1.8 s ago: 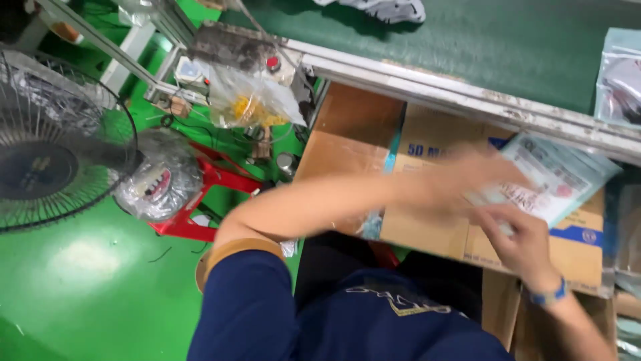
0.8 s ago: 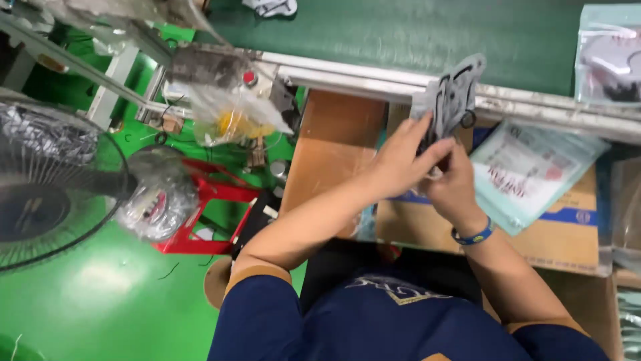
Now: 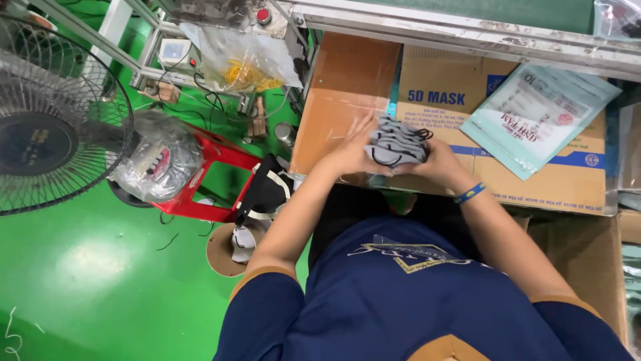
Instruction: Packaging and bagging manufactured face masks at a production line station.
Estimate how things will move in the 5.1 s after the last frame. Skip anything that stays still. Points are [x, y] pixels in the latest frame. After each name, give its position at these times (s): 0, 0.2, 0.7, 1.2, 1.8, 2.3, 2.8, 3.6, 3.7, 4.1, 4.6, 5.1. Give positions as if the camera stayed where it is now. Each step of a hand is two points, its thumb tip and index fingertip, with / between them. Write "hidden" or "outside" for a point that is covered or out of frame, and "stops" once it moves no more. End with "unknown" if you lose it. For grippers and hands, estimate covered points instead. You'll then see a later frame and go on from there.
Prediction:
stack of grey face masks: [399, 143] [403, 148] [411, 156] [436, 139] [414, 128] [478, 199] [470, 196] [490, 122] [500, 120] [492, 199] [497, 187] [594, 81]
mint green zip pouch: [529, 120] [529, 120] [529, 120] [529, 120] [529, 120] [532, 122] [528, 129] [546, 127] [543, 126] [483, 204] [483, 195] [581, 88]
left hand: [390, 175]/[385, 116] [392, 170]/[388, 121] [407, 175]/[405, 130] [418, 164]/[412, 130] [401, 152]/[405, 137] [468, 207]/[474, 187] [463, 204]/[470, 167] [470, 141]/[466, 134] [468, 143]/[471, 136] [469, 209]/[479, 199] [461, 188]/[466, 176] [524, 65]/[519, 61]
right hand: [400, 174]/[406, 140] [403, 170]/[406, 144] [408, 167]/[419, 150] [421, 171]/[429, 147] [499, 164]/[503, 150] [513, 155]/[516, 145] [490, 157]/[488, 143] [476, 151]/[483, 122] [471, 154]/[486, 119] [471, 191]/[470, 152] [490, 197]/[482, 188] outside

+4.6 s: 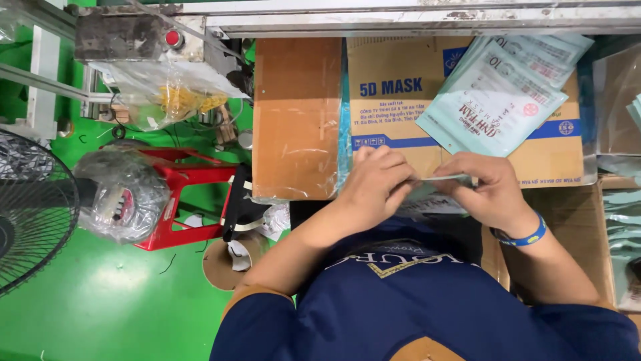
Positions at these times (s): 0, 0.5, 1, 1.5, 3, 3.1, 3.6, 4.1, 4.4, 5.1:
stack of grey face masks: [433, 201] [525, 57] outside outside hidden hidden hidden hidden hidden hidden
stack of grey face masks: hidden hidden outside outside [348, 174] [344, 161] [369, 160] [394, 193] [415, 204] [421, 204]
mint green zip pouch: [435, 195] [525, 54] outside outside hidden hidden hidden hidden hidden hidden
mint green zip pouch: [493, 105] [493, 105] [491, 108] [450, 114] [450, 114] [450, 114] [450, 114] [445, 112] [436, 111] [439, 106]
pile of mint green pouches: [504, 92] [504, 92] [501, 90] [443, 94] stops
left hand: [413, 189]/[414, 178] [460, 39]/[456, 33] [457, 98]/[440, 65] outside [346, 181]/[329, 135] [347, 181]/[332, 137] [351, 214]/[340, 152] [375, 195]/[390, 142] [392, 203]/[404, 188] [402, 201]/[416, 184]
right hand: [450, 187]/[439, 178] [598, 137]/[606, 120] [499, 105]/[550, 81] [483, 125]/[479, 116] [358, 179]/[346, 138] [358, 183]/[350, 126] [366, 196]/[362, 171] [427, 159]/[431, 147] [439, 143]/[440, 137] [435, 131]/[425, 119]

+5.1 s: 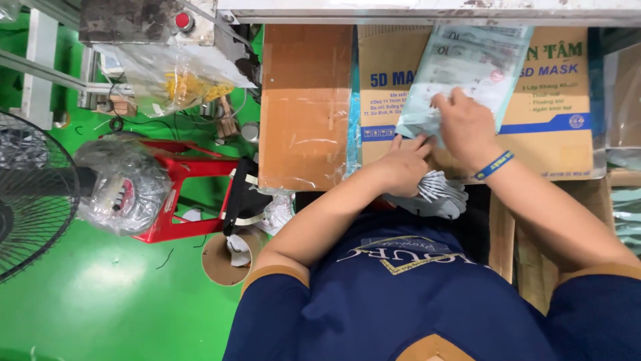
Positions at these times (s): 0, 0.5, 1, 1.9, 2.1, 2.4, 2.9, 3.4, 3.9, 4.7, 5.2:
stack of grey face masks: [433, 194] [411, 146] [433, 116] [432, 202] [434, 209] [426, 186] outside outside outside hidden hidden
stack of grey face masks: hidden hidden hidden hidden hidden hidden hidden outside outside [374, 143] [373, 174]
mint green zip pouch: [456, 95] [518, 125] [449, 105] [432, 194] [436, 202] [426, 178] outside outside outside hidden hidden
left hand: [412, 191]/[426, 176] [394, 146]/[404, 129] [406, 143]/[418, 130] [414, 185]/[414, 173] [403, 194]/[400, 187] [389, 184]/[381, 180] [365, 128]/[358, 106] outside outside [360, 165]/[358, 127] [363, 171]/[358, 137]
right hand: [449, 121]/[440, 109] [457, 126]/[448, 113] [415, 169]/[415, 136] [450, 182]/[441, 173] [463, 191]/[453, 181] [445, 198]/[438, 160] [525, 72]/[534, 63] [485, 135]/[480, 127] [416, 74]/[429, 32] [378, 181]/[384, 118] [385, 178]/[380, 140]

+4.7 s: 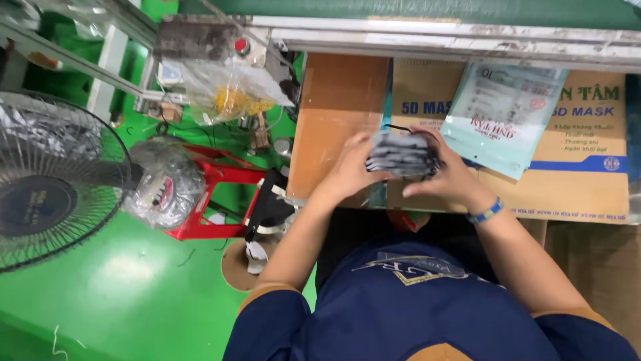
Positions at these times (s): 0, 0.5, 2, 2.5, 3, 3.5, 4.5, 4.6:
stack of grey face masks: [403, 153] [397, 183] [467, 196] [468, 185] [478, 120] [484, 186] [486, 197] [485, 183]
mint green zip pouch: [501, 120] [501, 120] [511, 101] [533, 97] [541, 134] [495, 181] [490, 188] [481, 171]
left hand: [387, 174]/[387, 138] [389, 181]/[386, 147] [442, 192]/[459, 171] [440, 183]/[460, 168] [455, 138]/[458, 123] [465, 203]/[477, 188] [429, 184]/[426, 174] [412, 152]/[410, 131]
right hand: [404, 191]/[414, 130] [410, 189]/[409, 152] [504, 129]/[501, 127] [489, 122]/[477, 119] [456, 155]/[471, 115] [458, 203]/[467, 174] [497, 211]/[497, 171] [498, 197]/[500, 162]

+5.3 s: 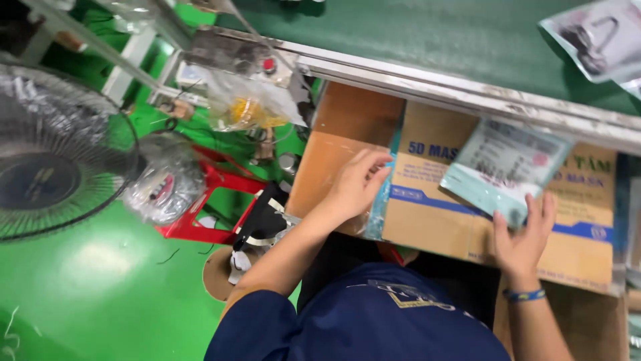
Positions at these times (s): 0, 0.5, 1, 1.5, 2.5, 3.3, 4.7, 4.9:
stack of grey face masks: outside outside outside [527, 94] [419, 211] [495, 247] [506, 207] [519, 213]
mint green zip pouch: [504, 168] [500, 171] [500, 171] [500, 171] [500, 171] [500, 171] [539, 204] [507, 203]
left hand: [388, 171]/[390, 159] [411, 130]/[409, 71] [375, 2]/outside [442, 122]/[427, 94] [393, 217]/[390, 174] [412, 251]/[424, 211] [427, 195]/[438, 180] [439, 202]/[444, 187]
right hand: [497, 214]/[525, 196] [486, 213]/[510, 197] [486, 212]/[502, 198] [418, 188]/[467, 146] [405, 233]/[425, 186] [419, 259]/[419, 236] [445, 211]/[454, 185] [439, 218]/[457, 183]

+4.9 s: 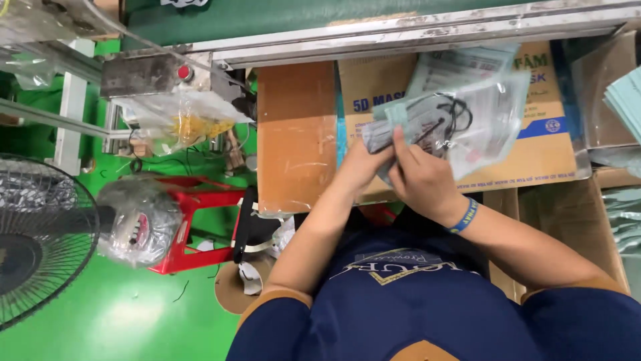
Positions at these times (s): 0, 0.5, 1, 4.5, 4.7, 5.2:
stack of grey face masks: [413, 128] [444, 219] [454, 212] outside stops
stack of grey face masks: [185, 3] [185, 3] [185, 3] [185, 3] outside outside
mint green zip pouch: [456, 125] [430, 216] [443, 204] outside stops
left hand: [397, 147]/[399, 131] [413, 226]/[414, 213] [400, 195]/[404, 185] [352, 140]/[347, 99] [285, 24]/outside outside
right hand: [398, 163]/[400, 123] [420, 210]/[416, 178] [424, 197]/[420, 189] [582, 68]/[586, 64] [498, 113]/[496, 108] [406, 98]/[416, 64]

